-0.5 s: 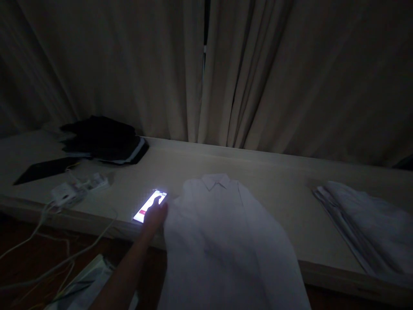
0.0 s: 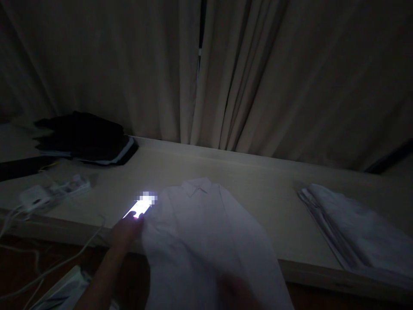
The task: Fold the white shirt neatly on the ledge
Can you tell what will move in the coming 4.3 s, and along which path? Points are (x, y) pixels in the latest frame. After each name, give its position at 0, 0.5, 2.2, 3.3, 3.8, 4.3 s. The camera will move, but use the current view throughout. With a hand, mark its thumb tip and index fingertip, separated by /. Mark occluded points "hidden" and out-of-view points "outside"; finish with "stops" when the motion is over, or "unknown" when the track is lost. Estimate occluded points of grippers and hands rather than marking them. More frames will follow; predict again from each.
white button-up collared shirt: (210, 257) (200, 230) hidden (224, 247) (219, 231) (216, 226)
left hand: (141, 214)/(138, 218) (182, 205)/(177, 197) unknown
right hand: (222, 286)/(222, 278) (222, 207)/(223, 198) unknown

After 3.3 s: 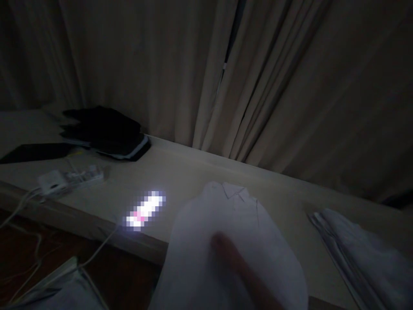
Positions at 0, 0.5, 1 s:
white button-up collared shirt: (229, 263) (224, 244) (221, 238)
right hand: (213, 239)/(212, 242) (209, 216)/(208, 217) (206, 191)/(206, 193)

